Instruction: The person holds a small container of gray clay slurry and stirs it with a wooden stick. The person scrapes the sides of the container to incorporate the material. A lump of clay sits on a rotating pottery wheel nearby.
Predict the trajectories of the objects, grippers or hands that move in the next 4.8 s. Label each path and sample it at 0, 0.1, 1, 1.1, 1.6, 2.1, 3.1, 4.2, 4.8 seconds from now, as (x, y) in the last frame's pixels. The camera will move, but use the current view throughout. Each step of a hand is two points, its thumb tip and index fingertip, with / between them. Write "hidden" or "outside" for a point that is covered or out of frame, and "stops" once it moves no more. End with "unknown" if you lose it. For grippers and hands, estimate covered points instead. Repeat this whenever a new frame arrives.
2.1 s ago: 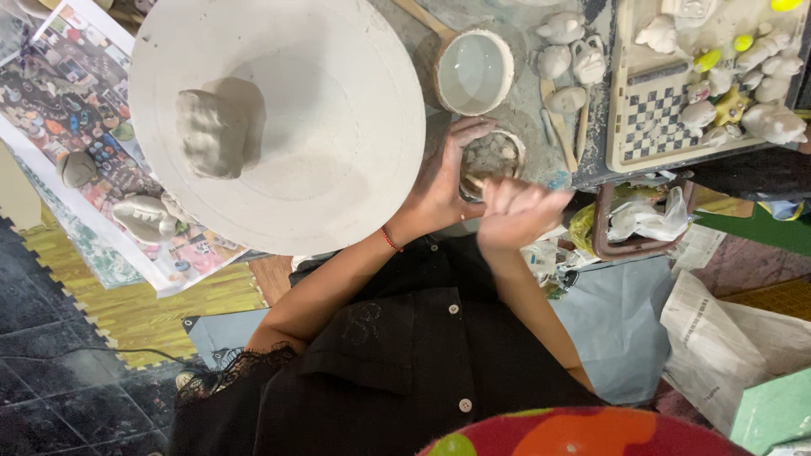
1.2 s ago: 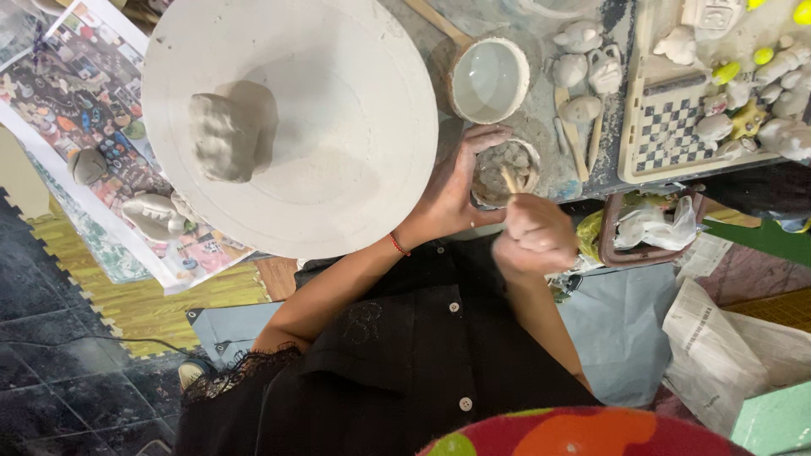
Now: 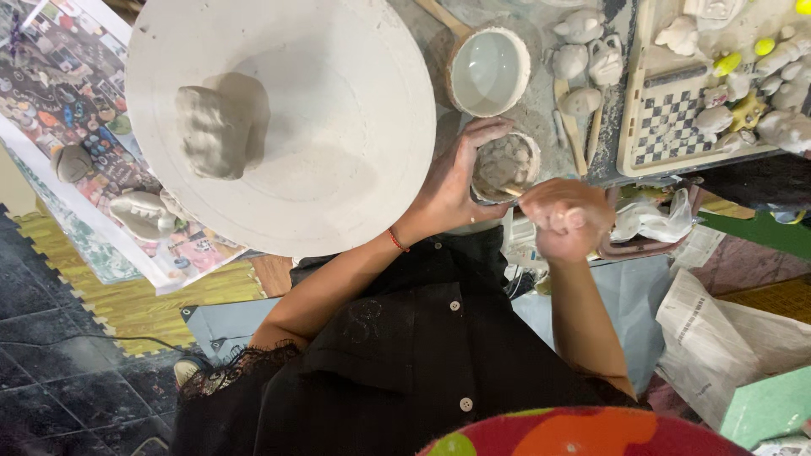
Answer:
wooden stirring stick: (512, 191) (514, 191) (509, 180) (524, 175) (515, 177) (520, 177) (518, 168) (510, 165) (514, 174)
left hand: (511, 205)/(504, 129) (513, 205)/(506, 128) (511, 207)/(506, 130) (509, 206)/(506, 129) (514, 207)/(504, 132) (514, 205)/(503, 130) (522, 208)/(507, 132) (518, 209)/(509, 133) (526, 212)/(515, 133)
right hand: (579, 220)/(578, 230) (593, 203)/(578, 227) (581, 179)/(560, 208) (637, 171)/(595, 199) (552, 217)/(525, 224) (603, 224)/(569, 239) (591, 204)/(567, 223) (538, 196)/(553, 207) (540, 222)/(547, 230)

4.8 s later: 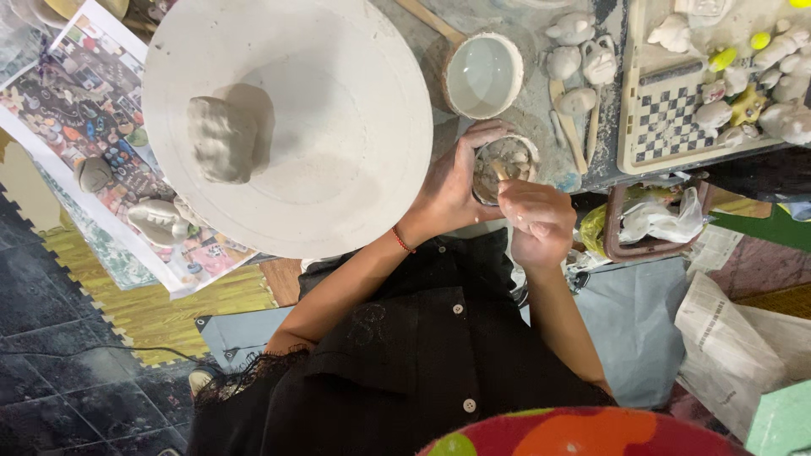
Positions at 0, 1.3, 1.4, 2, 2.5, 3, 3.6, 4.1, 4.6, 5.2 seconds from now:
wooden stirring stick: (502, 171) (504, 172) (505, 175) (520, 184) (512, 196) (510, 176) (535, 186) (530, 181) (527, 172) (524, 161)
right hand: (528, 217)/(537, 226) (529, 237)/(527, 238) (524, 242)/(517, 246) (615, 214)/(587, 239) (532, 253)/(533, 259) (614, 190)/(580, 219) (629, 223)/(585, 244) (586, 237)/(551, 244) (598, 243)/(558, 247) (580, 214)/(544, 224)

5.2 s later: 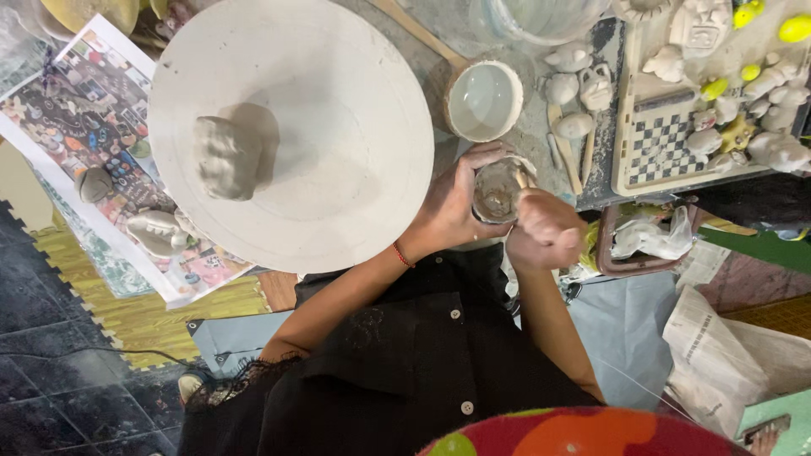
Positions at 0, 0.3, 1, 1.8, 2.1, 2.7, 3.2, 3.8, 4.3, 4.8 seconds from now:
wooden stirring stick: (523, 184) (519, 196) (512, 196) (538, 192) (537, 196) (501, 214) (499, 207) (514, 218) (511, 209) (516, 210)
right hand: (576, 236)/(541, 244) (594, 253)/(554, 255) (563, 249)/(535, 252) (652, 222)/(606, 226) (639, 239)/(594, 240) (608, 230)/(564, 240) (605, 212)/(563, 224) (580, 212)/(555, 236) (570, 218)/(544, 208) (580, 214)/(553, 201)

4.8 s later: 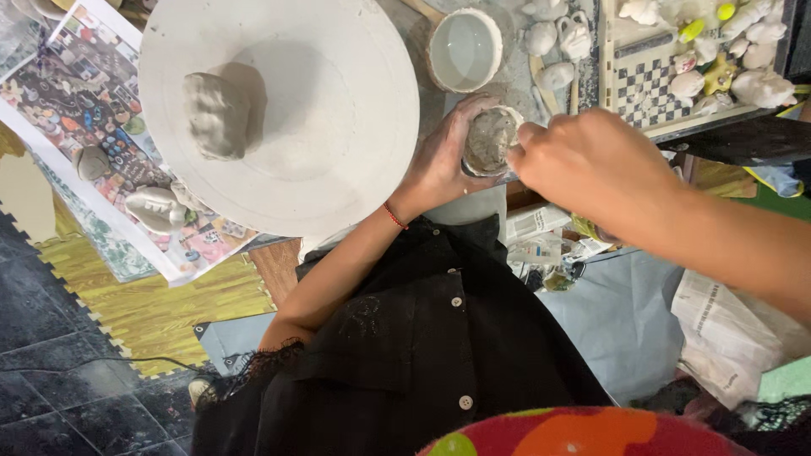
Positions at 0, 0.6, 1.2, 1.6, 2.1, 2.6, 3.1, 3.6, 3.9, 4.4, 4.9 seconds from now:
wooden stirring stick: (511, 152) (521, 147) (510, 164) (497, 171) (500, 178) (502, 169) (525, 164) (505, 141) (516, 155) (500, 143) (516, 148)
right hand: (575, 147)/(547, 138) (543, 148)/(553, 145) (525, 183)/(539, 170) (500, 186)/(518, 182) (519, 196)/(528, 191) (520, 173)/(528, 176) (549, 180)/(564, 186) (512, 164)/(525, 160) (515, 167)/(529, 163) (543, 181)/(523, 192) (598, 217)/(562, 218)

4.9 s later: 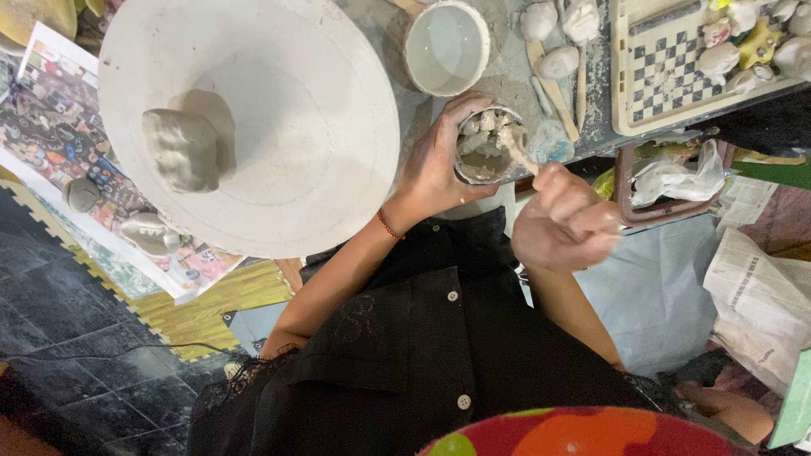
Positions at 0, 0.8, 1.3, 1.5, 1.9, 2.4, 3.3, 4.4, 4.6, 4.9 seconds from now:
wooden stirring stick: (521, 156) (505, 170) (496, 159) (495, 159) (493, 157) (486, 162) (508, 155) (515, 174) (503, 171) (527, 170)
left hand: (498, 185)/(482, 102) (505, 184)/(482, 100) (501, 180)/(482, 102) (500, 184)/(481, 105) (499, 192)/(480, 107) (503, 195)/(482, 110) stops
right hand: (616, 241)/(574, 235) (578, 233)/(558, 236) (576, 207)/(550, 215) (574, 203)/(548, 214) (593, 144)/(573, 170) (538, 149)/(536, 171) (651, 213)/(600, 214) (624, 167)/(588, 212) (603, 172)/(563, 199) (699, 217)/(632, 185)

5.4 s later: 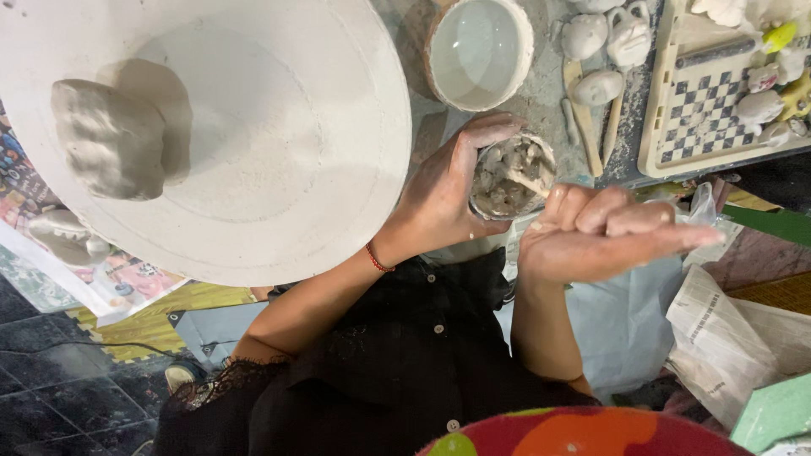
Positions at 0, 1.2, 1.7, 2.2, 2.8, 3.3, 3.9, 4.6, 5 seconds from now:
wooden stirring stick: (532, 185) (497, 183) (503, 209) (492, 200) (519, 195) (501, 219) (494, 214) (505, 203) (534, 207)
left hand: (517, 225)/(510, 128) (521, 226)/(495, 121) (512, 222)/(509, 129) (511, 221)/(502, 120) (515, 220)/(508, 125) (519, 222)/(509, 127) (510, 229)/(509, 130) (511, 222)/(505, 126) (506, 223)/(499, 125)
right hand: (662, 256)/(619, 206) (656, 214)/(572, 211) (650, 295)/(579, 274) (573, 295)/(514, 269) (698, 223)/(625, 219) (620, 331)/(573, 289) (592, 324)/(536, 290) (636, 254)/(553, 246) (710, 146)/(660, 208)

